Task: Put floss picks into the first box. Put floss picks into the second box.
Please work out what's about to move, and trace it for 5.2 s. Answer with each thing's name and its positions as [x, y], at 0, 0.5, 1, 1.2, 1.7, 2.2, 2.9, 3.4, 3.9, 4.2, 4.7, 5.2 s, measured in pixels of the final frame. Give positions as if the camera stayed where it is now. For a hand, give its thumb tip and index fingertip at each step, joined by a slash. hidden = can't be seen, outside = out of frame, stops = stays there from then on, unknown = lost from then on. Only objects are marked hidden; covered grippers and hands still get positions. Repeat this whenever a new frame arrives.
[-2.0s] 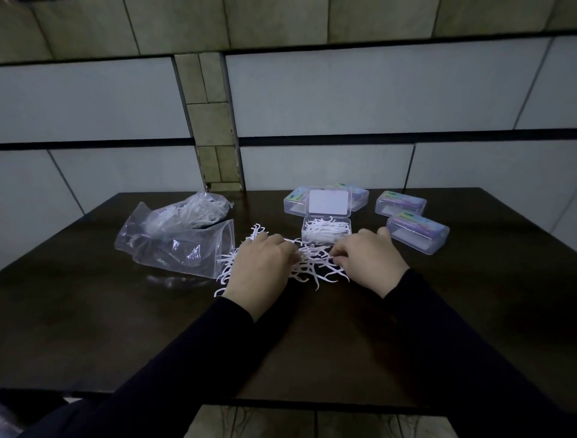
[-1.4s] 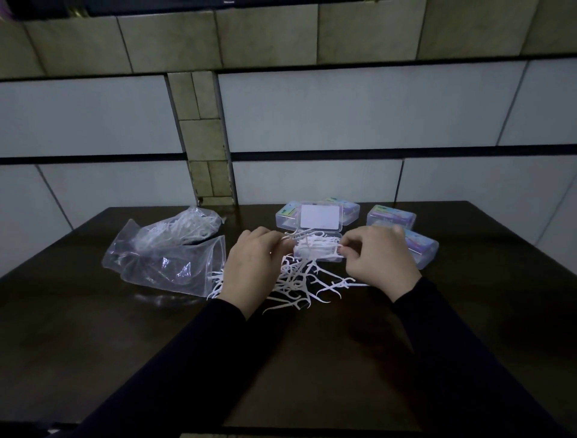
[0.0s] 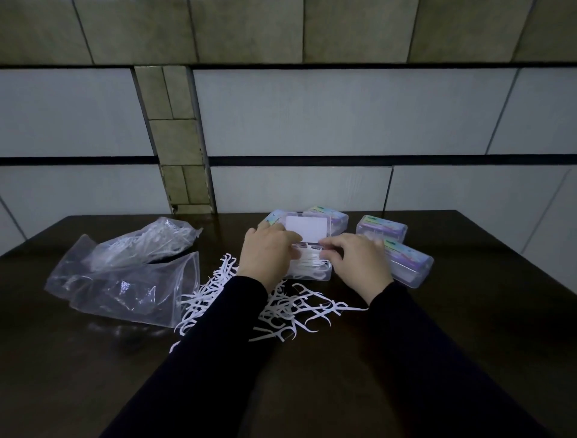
clear plastic floss box: [406, 263] [406, 263] [406, 263] [406, 263] [406, 263] [406, 263] [406, 263] [406, 263] [406, 263] [406, 263] [399, 260] [373, 277]
left hand: [300, 244]/[302, 230] [277, 248]/[279, 246] [295, 240]/[297, 235] [298, 250]/[301, 246] [299, 244]/[303, 237] [309, 252]/[308, 237] [299, 233]/[291, 205] [299, 261]/[303, 252] [314, 255]/[317, 250] [324, 250]/[328, 241] [385, 265]/[391, 244] [374, 285]/[364, 264]
right hand: [322, 244]/[320, 233] [331, 245]/[330, 235] [323, 236]/[322, 230] [312, 261]/[326, 229] [314, 269]/[327, 224] [315, 269]/[325, 227] [312, 272]/[333, 222] [321, 270]/[327, 236] [324, 266]/[330, 236] [341, 248]/[345, 223] [388, 269]/[411, 245] [375, 294]/[375, 253]

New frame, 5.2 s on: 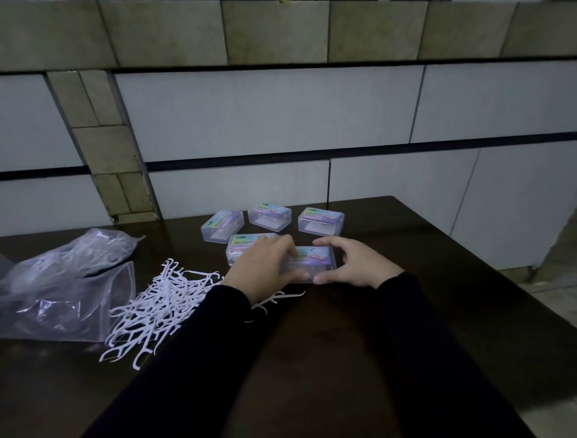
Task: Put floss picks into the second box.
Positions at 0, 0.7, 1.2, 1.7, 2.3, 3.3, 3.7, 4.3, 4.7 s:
clear plastic floss box: [307, 264] [308, 265] [300, 259] [294, 258] [291, 263] stops
left hand: [308, 271]/[300, 253] [309, 242]/[301, 241] [292, 234]/[282, 211] [265, 234]/[258, 213] [162, 270]/[163, 274] [161, 269]/[165, 257] [174, 272]/[190, 270] [123, 304]/[141, 294] [141, 301]/[155, 294]
right hand: [310, 279]/[312, 242] [302, 285]/[308, 248] [301, 276]/[320, 233] [295, 266]/[319, 217] [202, 286]/[209, 265] [176, 301]/[201, 270] [196, 296]/[198, 279] [187, 291]/[193, 269] [213, 282]/[203, 280]

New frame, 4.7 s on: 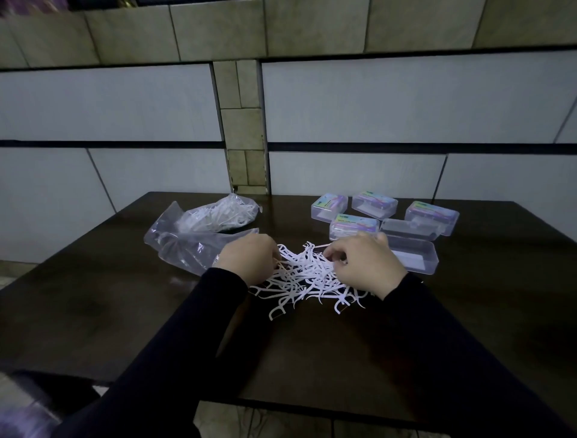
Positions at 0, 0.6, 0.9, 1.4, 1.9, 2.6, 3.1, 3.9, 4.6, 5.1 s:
bunch of white floss picks: hidden hidden [307, 271] [310, 266] [313, 259] [324, 240] [350, 235] [411, 225] [409, 240] [409, 239]
left hand: [272, 258]/[280, 255] [290, 278]/[277, 268] [281, 278]/[283, 266] [290, 277]/[281, 269] [288, 263]/[291, 254] [303, 233]/[301, 231] [334, 231]/[332, 227] [408, 230]/[409, 224] [410, 242]/[410, 237] [409, 239]/[404, 237]
right hand: [332, 254]/[321, 251] [312, 272]/[318, 249] [328, 272]/[318, 255] [316, 265]/[336, 256] [332, 258]/[346, 265] [341, 241]/[348, 236] [365, 233]/[368, 226] [420, 224]/[415, 219] [417, 236]/[411, 233] [410, 240]/[407, 240]

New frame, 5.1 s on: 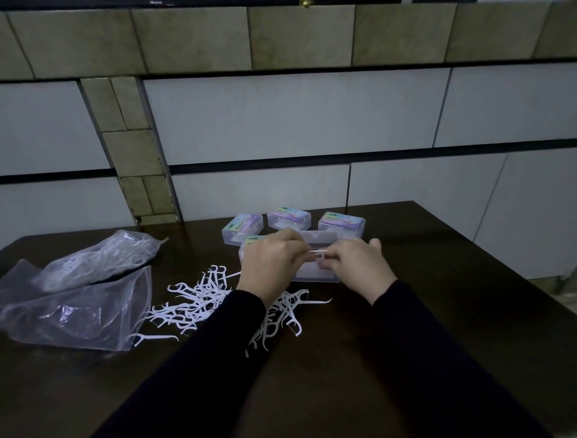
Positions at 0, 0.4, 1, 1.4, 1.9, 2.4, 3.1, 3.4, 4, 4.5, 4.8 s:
bunch of white floss picks: [316, 256] [321, 263] [314, 269] [318, 270] [320, 269] [306, 270] [306, 270] [306, 270] hidden hidden hidden
bunch of white floss picks: hidden hidden hidden hidden hidden hidden [278, 295] [279, 297] [281, 271] [297, 250] [313, 237]
left hand: [314, 256]/[310, 254] [319, 255]/[318, 250] [295, 274]/[291, 263] [311, 265]/[309, 268] [323, 271]/[315, 257] [280, 280]/[279, 277] [267, 297]/[265, 290] [271, 295]/[264, 294] [269, 269]/[261, 276] [283, 251]/[280, 249] [307, 233]/[307, 238]
right hand: [318, 255]/[317, 255] [324, 255]/[330, 249] [319, 277]/[327, 253] [316, 278]/[330, 244] [314, 276]/[329, 244] [306, 289]/[324, 275] [288, 298]/[296, 281] [290, 296]/[296, 293] [307, 275]/[310, 272] [318, 250]/[319, 249] [318, 249]/[320, 245]

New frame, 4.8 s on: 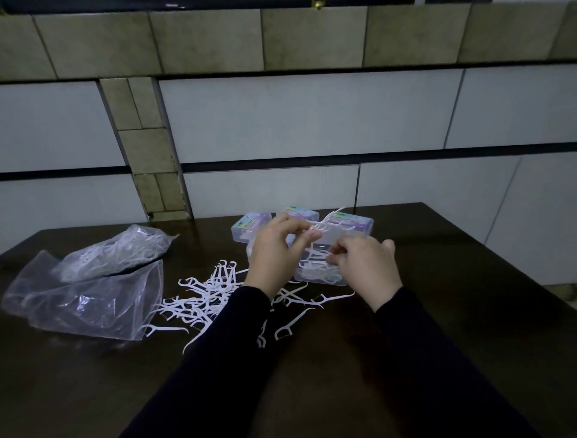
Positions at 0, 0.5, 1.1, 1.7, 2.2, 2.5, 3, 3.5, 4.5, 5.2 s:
bunch of white floss picks: [322, 235] [315, 254] [325, 263] [337, 263] [326, 268] [325, 268] [328, 266] [311, 268] hidden hidden
left hand: [316, 231]/[316, 236] [303, 241]/[299, 241] [313, 248]/[310, 243] [334, 258]/[348, 252] [303, 254]/[310, 259] [299, 251]/[309, 256] [311, 258]/[320, 260] [280, 254]/[286, 253] [181, 285]/[197, 281] [192, 310]/[199, 299]
right hand: [327, 248]/[329, 244] [323, 254]/[327, 251] [322, 283]/[345, 239] [327, 278]/[343, 244] [325, 280]/[344, 244] [324, 281]/[342, 244] [325, 282]/[343, 245] [311, 275]/[317, 269] [240, 277]/[245, 271] [232, 292]/[238, 277]

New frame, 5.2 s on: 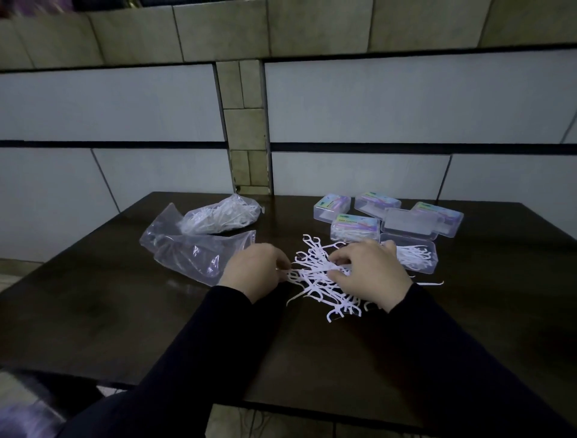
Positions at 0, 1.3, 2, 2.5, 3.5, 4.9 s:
bunch of white floss picks: [312, 268] [329, 260] [368, 238] [402, 222] [407, 236] [424, 251]
left hand: [286, 272]/[290, 263] [303, 248]/[299, 245] [341, 231]/[339, 226] [381, 215]/[381, 210] [398, 232]/[398, 225] [417, 244]/[418, 247]
right hand: [323, 262]/[326, 250] [353, 258]/[354, 251] [399, 239]/[396, 239] [414, 227]/[414, 221] [404, 236]/[405, 229] [408, 261]/[428, 237]

